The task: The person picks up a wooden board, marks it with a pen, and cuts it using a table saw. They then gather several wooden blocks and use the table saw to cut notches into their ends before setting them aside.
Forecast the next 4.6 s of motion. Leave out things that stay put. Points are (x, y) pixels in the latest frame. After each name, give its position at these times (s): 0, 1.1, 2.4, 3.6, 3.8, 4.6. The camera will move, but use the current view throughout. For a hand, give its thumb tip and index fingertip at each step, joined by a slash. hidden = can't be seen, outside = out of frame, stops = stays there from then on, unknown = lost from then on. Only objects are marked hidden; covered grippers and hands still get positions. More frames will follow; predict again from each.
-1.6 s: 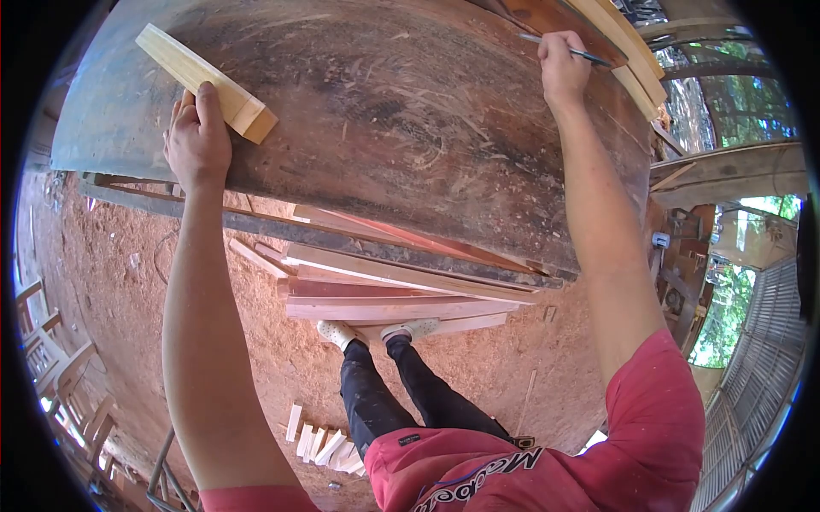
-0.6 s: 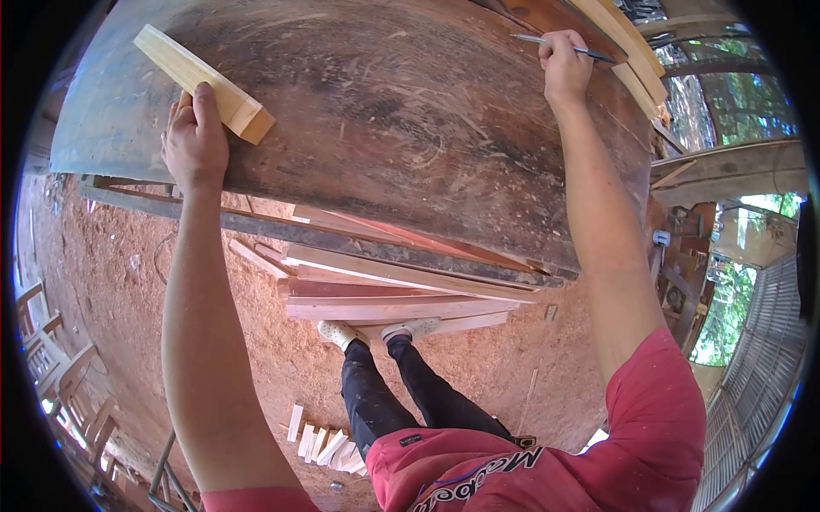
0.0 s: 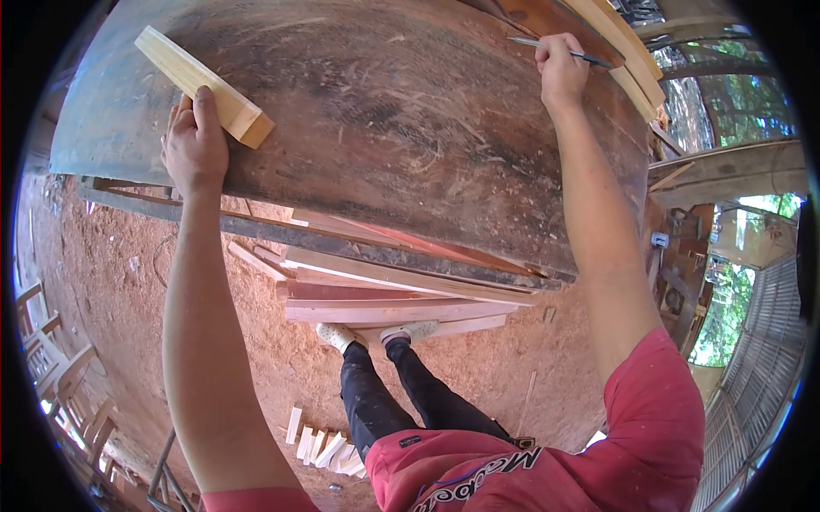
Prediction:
pale wooden board: (204, 83) (203, 84) (199, 74) (582, 208) (600, 219) (600, 219)
pen with black cap: (561, 51) (562, 50) (541, 59) (591, 387) (626, 407) (695, 411)
left hand: (202, 88)/(203, 94) (203, 89)/(205, 95) (206, 90)/(203, 91) (605, 251)/(559, 238) (650, 386)/(641, 373) (708, 405)/(706, 397)
right hand: (544, 37)/(540, 40) (546, 35)/(540, 39) (548, 43)/(543, 50) (603, 423)/(599, 422) (637, 434)/(636, 430) (702, 401)/(708, 397)

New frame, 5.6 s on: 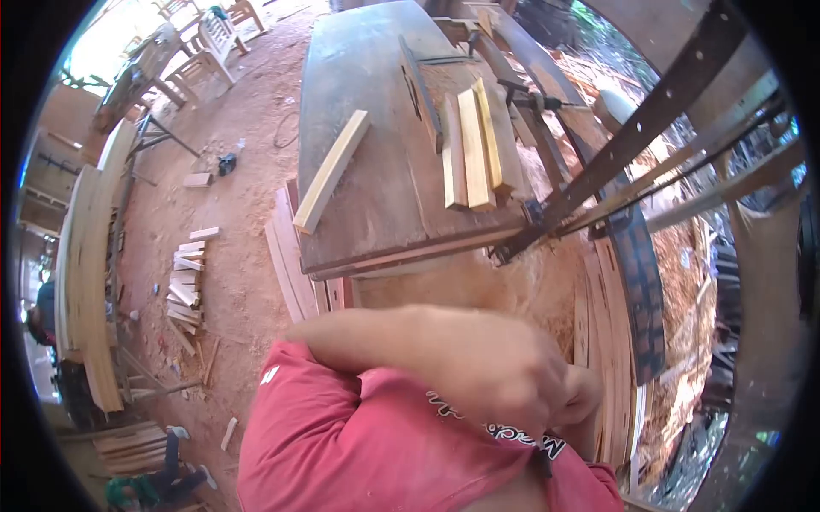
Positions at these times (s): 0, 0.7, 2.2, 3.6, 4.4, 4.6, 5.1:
pale wooden board: (331, 170) (393, 161) (425, 134) (424, 136) (423, 132) (423, 126) (420, 98)
pen with black cap: (546, 454) (471, 407) stops
left hand: (511, 413)/(511, 397) (406, 200)/(392, 192) (431, 154)/(428, 163) (428, 155)/(426, 161) (423, 141)/(419, 153) (420, 135)/(414, 147) (416, 103)/(417, 115)
right hand: (540, 431)/(532, 428) (426, 240)/(443, 209) (435, 191)/(440, 164) (431, 192)/(441, 165) (430, 186)/(438, 156) (430, 166)/(439, 141) (430, 108)/(443, 80)

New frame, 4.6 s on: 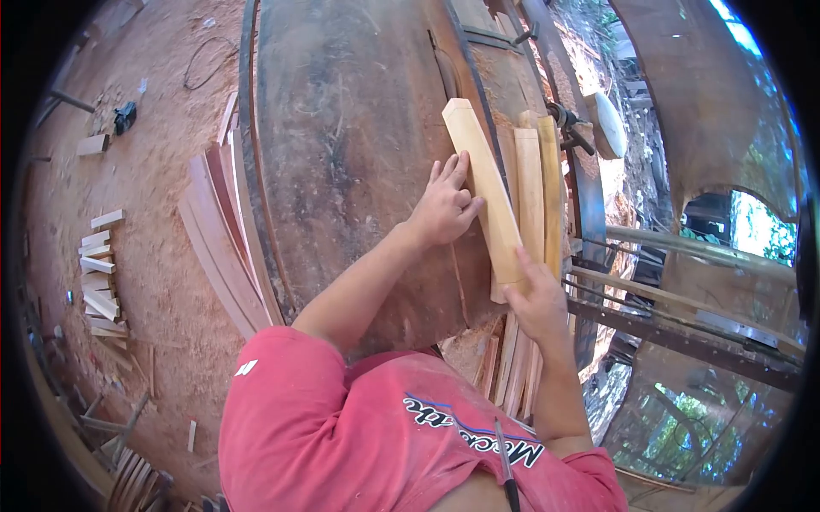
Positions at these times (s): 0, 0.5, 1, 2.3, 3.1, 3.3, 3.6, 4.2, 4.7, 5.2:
pale wooden board: (488, 192) (513, 168) (519, 145) (531, 97) (528, 78) (534, 73) (527, 157) (483, 285) (557, 290) (489, 274)
left hand: (481, 204)/(460, 208) (508, 178)/(488, 177) (504, 155)/(484, 169) (510, 129)/(492, 142) (503, 122)/(489, 133) (505, 122)/(490, 133) (498, 179)/(485, 184) (467, 314)/(458, 308) (558, 310)/(546, 295) (482, 244)/(469, 251)
right hand: (512, 288)/(523, 248) (555, 243)/(587, 210) (581, 201)/(592, 181) (600, 103)/(605, 87) (592, 54)/(601, 54) (585, 42)/(592, 46) (576, 215)/(592, 197) (473, 364)/(491, 338) (526, 360)/(549, 332) (498, 346)/(505, 327)

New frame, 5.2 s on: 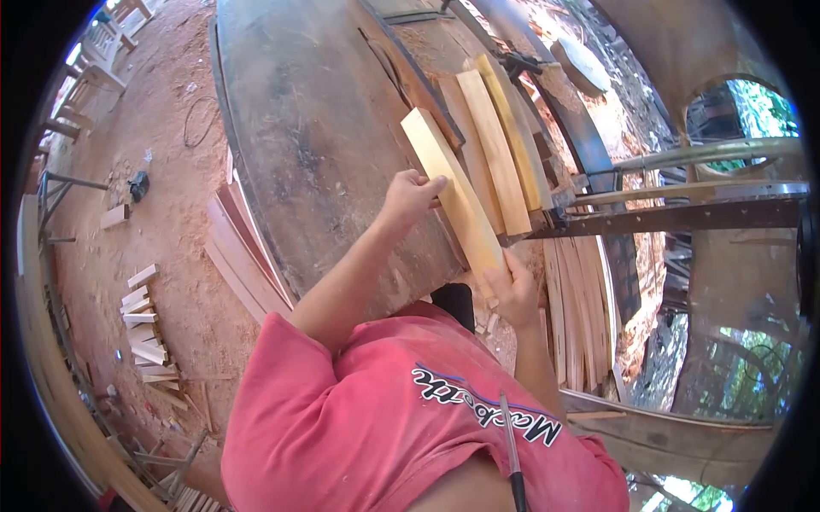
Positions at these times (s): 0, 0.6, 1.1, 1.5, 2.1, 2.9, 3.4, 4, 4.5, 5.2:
pale wooden board: (457, 201) (448, 177) (442, 163) (448, 170) (452, 172) (443, 166) (435, 149) (431, 140) stops
stack of curved wooden blocks: (496, 147) (496, 147) (496, 147) (496, 147) (483, 128) (487, 102) stops
left hand: (443, 176)/(437, 189) (453, 184)/(440, 197) (451, 173)/(441, 179) (455, 175)/(443, 178) (466, 184)/(446, 173) (444, 167)/(441, 175) (448, 164)/(441, 170) (443, 155)/(434, 160) (440, 150)/(431, 154) (430, 142)/(423, 152)
right hand: (488, 272)/(494, 253) (474, 269)/(483, 233) (476, 248)/(487, 211) (504, 238)/(533, 222) (511, 182)/(542, 166) (475, 254)/(483, 212) (468, 240)/(472, 198) (463, 228)/(466, 187) (460, 222)/(464, 181) (463, 225)/(471, 181)

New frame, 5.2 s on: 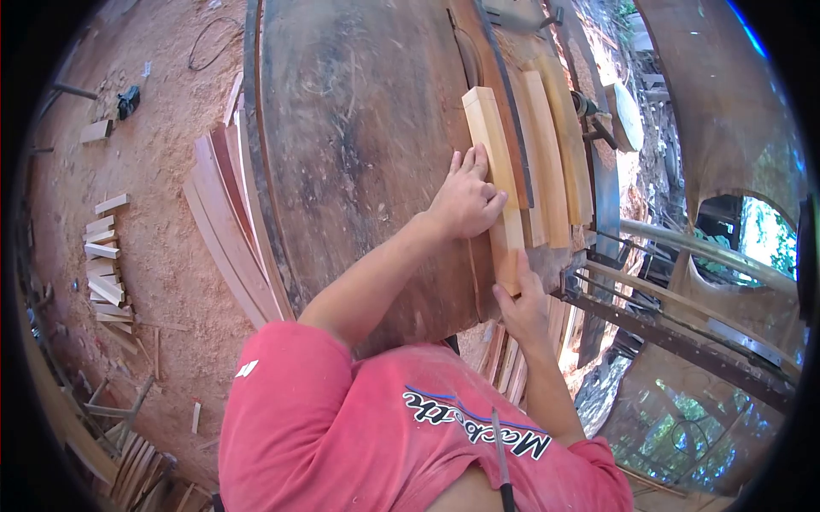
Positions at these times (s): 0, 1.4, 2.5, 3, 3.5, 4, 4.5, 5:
pale wooden board: (497, 182) (563, 109) (560, 65) (525, 192) (498, 242) (494, 266) (504, 271) (487, 284)
left hand: (502, 196)/(484, 196) (521, 144)/(502, 153) (526, 118)/(507, 129) (502, 191)/(488, 194) (417, 277)/(421, 265) (442, 300)/(438, 287) (449, 283)/(437, 273) (495, 274)/(473, 267)
right hand: (500, 288)/(523, 249) (661, 146)/(664, 127) (648, 40)/(649, 43) (550, 290)/(567, 270) (510, 321)/(520, 301) (507, 335)/(520, 303) (518, 335)/(509, 322) (508, 343)/(513, 327)

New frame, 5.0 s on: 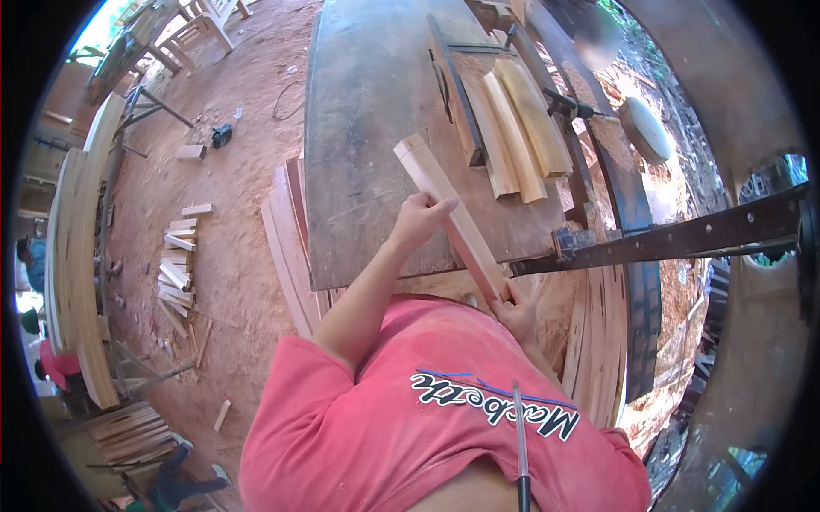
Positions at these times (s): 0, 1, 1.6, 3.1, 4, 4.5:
pale wooden board: (454, 220) (449, 222) (450, 226) (451, 227) (464, 192) (460, 163)
left hand: (451, 201)/(442, 208) (455, 226)/(456, 208) (458, 239)/(461, 218) (459, 234)/(448, 230) (462, 189)/(450, 195) (469, 179)/(461, 187)
right hand: (489, 295)/(497, 282) (477, 307)/(490, 284) (474, 306)/(487, 283) (475, 311)/(488, 286) (467, 277)/(490, 252) (467, 239)/(478, 206)

